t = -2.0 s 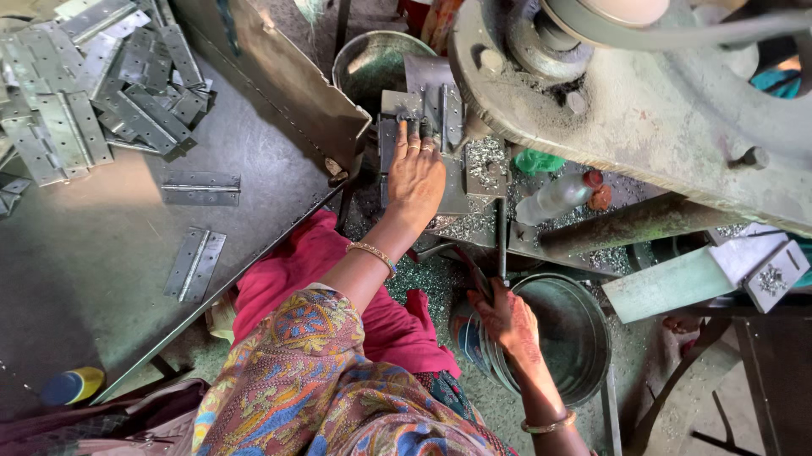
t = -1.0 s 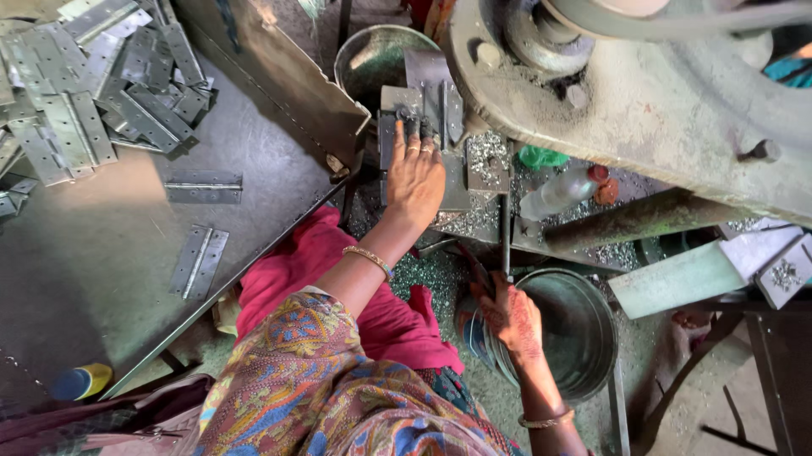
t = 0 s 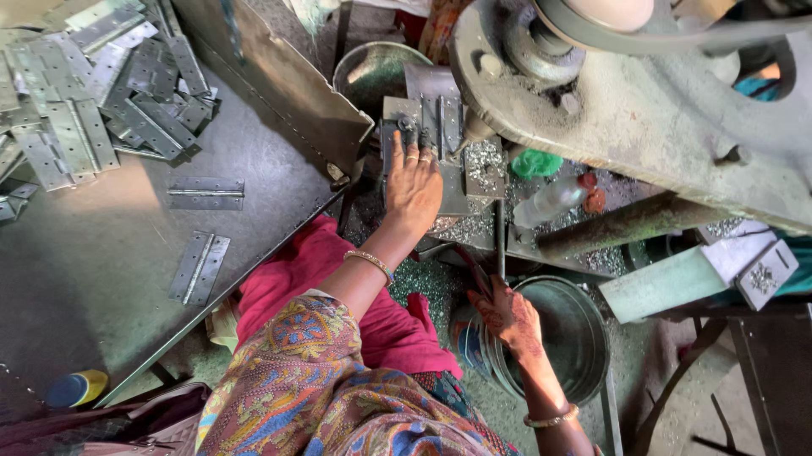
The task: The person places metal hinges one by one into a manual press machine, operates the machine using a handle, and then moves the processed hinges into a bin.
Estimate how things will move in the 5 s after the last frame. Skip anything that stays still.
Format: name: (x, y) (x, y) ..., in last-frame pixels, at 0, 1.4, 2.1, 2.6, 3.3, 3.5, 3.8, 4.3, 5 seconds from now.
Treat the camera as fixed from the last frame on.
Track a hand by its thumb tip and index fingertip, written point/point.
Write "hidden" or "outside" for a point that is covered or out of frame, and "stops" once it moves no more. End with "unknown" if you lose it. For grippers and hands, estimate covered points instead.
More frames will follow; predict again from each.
steel butt hinge: (440, 127) (439, 127) (463, 165) (441, 182) (444, 176) (444, 176) (445, 174) (438, 176) (439, 173)
bent metal machine handle: (475, 269) (470, 259) (474, 255) (475, 256) (471, 255) (474, 256) (475, 265) (468, 251) (469, 251)
left hand: (432, 171)/(428, 150) (430, 172)/(425, 149) (460, 180)/(464, 159) (458, 219)/(432, 182) (449, 194)/(440, 153) (437, 186)/(435, 158) (439, 190)/(433, 159) (437, 197)/(430, 169) (436, 207)/(430, 185)
right hand: (470, 291)/(488, 281) (475, 286)/(490, 278) (471, 273)/(491, 264) (474, 274)/(490, 256) (470, 273)/(485, 254) (470, 272)/(487, 257) (472, 286)/(489, 278) (464, 274)/(485, 260) (466, 271)/(487, 263)

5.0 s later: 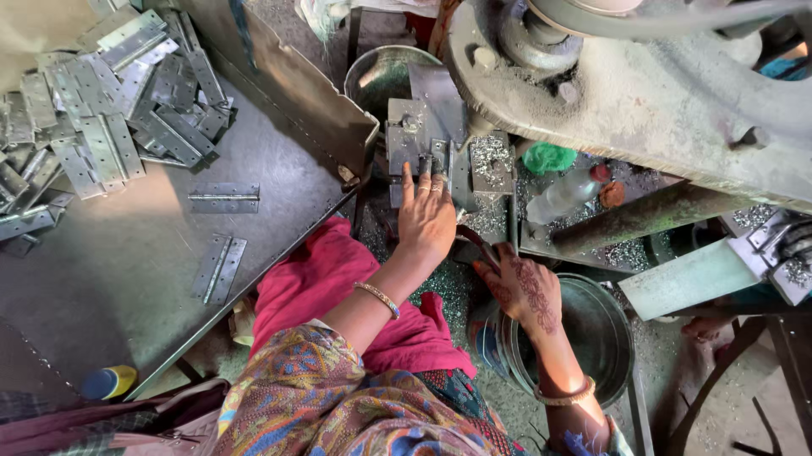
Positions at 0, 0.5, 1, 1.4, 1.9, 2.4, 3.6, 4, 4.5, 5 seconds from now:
steel butt hinge: (449, 170) (452, 169) (453, 171) (451, 173) (452, 168) (443, 159) (449, 117) (448, 128) stops
steel butt hinge: (223, 198) (223, 198) (223, 198) (223, 198) (223, 198) (223, 198) (223, 198) (223, 198) (228, 202) (257, 215)
bent metal machine handle: (482, 247) (487, 251) (488, 268) (484, 240) (487, 252) (482, 277) (483, 271) (482, 257) (454, 237) (463, 246)
left hand: (447, 204)/(442, 182) (450, 204)/(443, 180) (450, 205)/(443, 182) (456, 212)/(444, 193) (451, 207)/(442, 195) (441, 203)/(437, 176) (444, 155)/(440, 140) (336, 208)/(333, 186) (242, 206)/(199, 193) (262, 202)/(234, 187)
right hand: (480, 268)/(502, 259) (485, 272)/(507, 265) (486, 290)/(507, 286) (485, 266)/(505, 256) (487, 275)/(509, 254) (476, 302)/(491, 289) (487, 307)/(502, 297) (491, 281)/(513, 267) (476, 246)/(500, 234) (485, 255)/(501, 232)

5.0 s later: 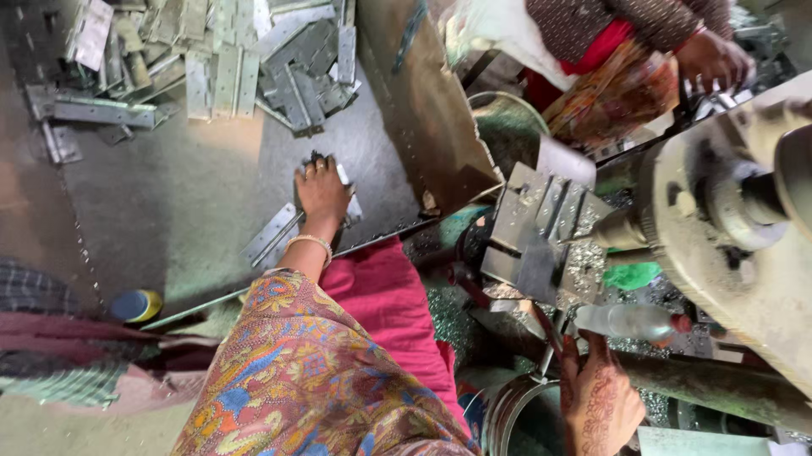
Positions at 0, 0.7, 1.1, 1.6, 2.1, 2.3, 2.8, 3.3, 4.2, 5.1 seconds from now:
steel butt hinge: (343, 193) (332, 220) (349, 234) (551, 261) (560, 259) (557, 246) (564, 254) (558, 259) (559, 252) (563, 245)
bent metal machine handle: (546, 323) (569, 333) (587, 326) (584, 329) (580, 325) (576, 326) (555, 342) (542, 355) (557, 344) (547, 350)
left hand: (354, 183)/(335, 158) (321, 204)/(306, 191) (332, 230)/(330, 216) (530, 266)/(542, 234) (544, 303)/(556, 270) (536, 283)/(541, 254) (549, 280)/(551, 255) (547, 290)/(545, 262) stops
right hand: (569, 344)/(591, 328) (579, 342)/(599, 342) (589, 340)/(608, 338) (589, 336)/(606, 339) (580, 337)/(598, 335) (577, 346)/(593, 342) (545, 372)/(567, 366) (543, 385)/(556, 392) (547, 369)/(566, 369) (539, 376)/(553, 382)

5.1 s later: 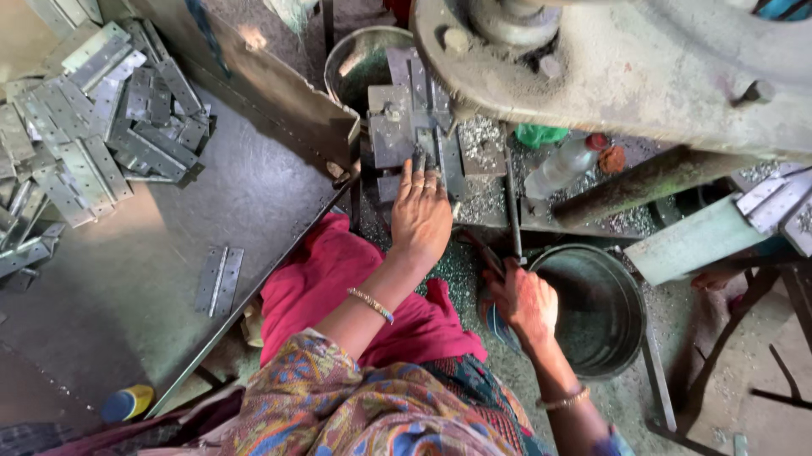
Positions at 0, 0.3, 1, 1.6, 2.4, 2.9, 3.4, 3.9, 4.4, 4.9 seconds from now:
steel butt hinge: (438, 155) (439, 165) (435, 154) (435, 151) (434, 147) (433, 147) (432, 145) (431, 144) (431, 134) (426, 110)
bent metal machine handle: (486, 253) (481, 241) (482, 248) (481, 246) (483, 249) (477, 239) (480, 244) (480, 247) (483, 263) (477, 262)
left hand: (444, 199)/(435, 177) (449, 210)/(433, 184) (435, 194)/(427, 179) (437, 193)/(427, 174) (434, 188)/(425, 169) (430, 188)/(422, 175) (433, 190)/(423, 170) (428, 190)/(423, 170) (430, 173)/(425, 153) (424, 147)/(419, 122)
right hand: (488, 280)/(507, 278) (484, 266)/(504, 254) (484, 273)/(502, 263) (478, 269)/(502, 254) (481, 271)/(500, 260) (475, 260)/(498, 237) (482, 274)/(502, 256) (480, 271)/(502, 258) (486, 290)/(501, 275) (486, 300)/(500, 287)

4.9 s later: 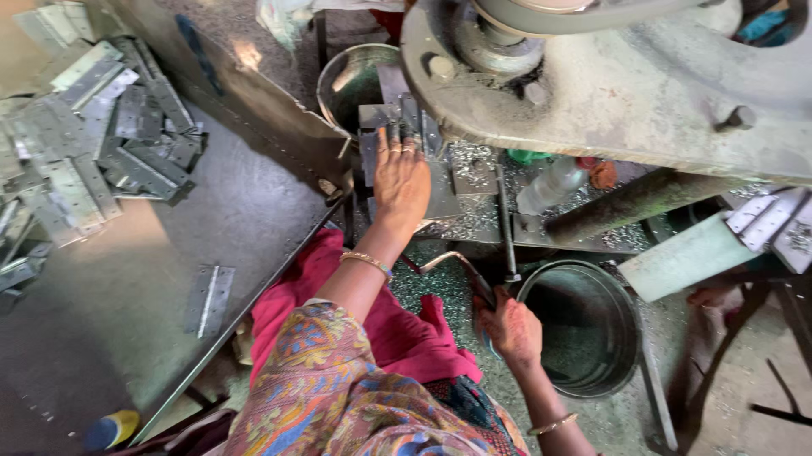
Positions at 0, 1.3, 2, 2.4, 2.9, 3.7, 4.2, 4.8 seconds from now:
steel butt hinge: (420, 124) (436, 169) (439, 186) (443, 203) (435, 186) (431, 172) (430, 176) (422, 162)
bent metal machine handle: (473, 274) (467, 240) (479, 243) (479, 245) (473, 246) (477, 256) (477, 264) (476, 275)
left hand: (419, 160)/(413, 135) (430, 189)/(434, 171) (440, 202)/(444, 182) (437, 232)/(428, 204) (431, 218)/(428, 190) (428, 202)/(423, 182) (423, 220)/(421, 202) (426, 206)/(417, 186)
right hand: (483, 311)/(497, 298) (479, 252)/(490, 239) (482, 256)/(493, 240) (479, 264)/(492, 245) (474, 268)/(487, 249) (477, 281)/(498, 267) (479, 291)/(496, 275) (483, 309)/(487, 295)

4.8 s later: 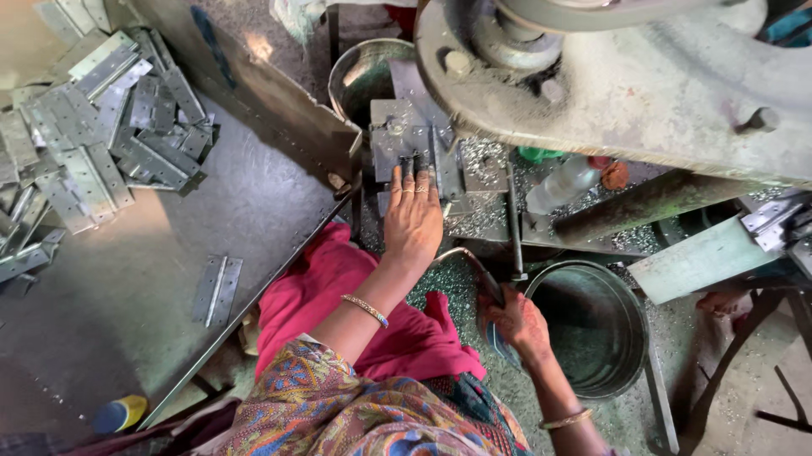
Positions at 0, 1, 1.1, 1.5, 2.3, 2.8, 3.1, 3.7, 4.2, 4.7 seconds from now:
steel butt hinge: (434, 157) (428, 122) (427, 117) (428, 121) (438, 130) stops
steel butt hinge: (217, 290) (217, 290) (217, 290) (217, 290) (217, 290) (225, 271) (230, 274) (236, 283) (283, 259) (451, 188)
bent metal machine handle: (483, 272) (482, 256) (479, 264) (477, 248) (475, 262) (460, 243) (460, 242) (459, 245) (480, 244) (484, 238)
left hand: (436, 201)/(428, 181) (426, 159)/(418, 144) (424, 157)/(418, 143) (422, 162)/(415, 144) (327, 228)/(318, 215) (246, 281)/(205, 265) (248, 278)/(216, 270) (244, 288)/(241, 266) (283, 252)/(277, 235) (446, 230)/(446, 202)
right hand: (489, 306)/(493, 293) (484, 276)/(500, 258) (485, 290)/(499, 267) (482, 276)/(500, 257) (490, 289)/(503, 269) (481, 241)/(497, 238) (484, 239)/(499, 234) (481, 243)/(496, 233) (493, 243)/(509, 244) (487, 251)/(503, 246)

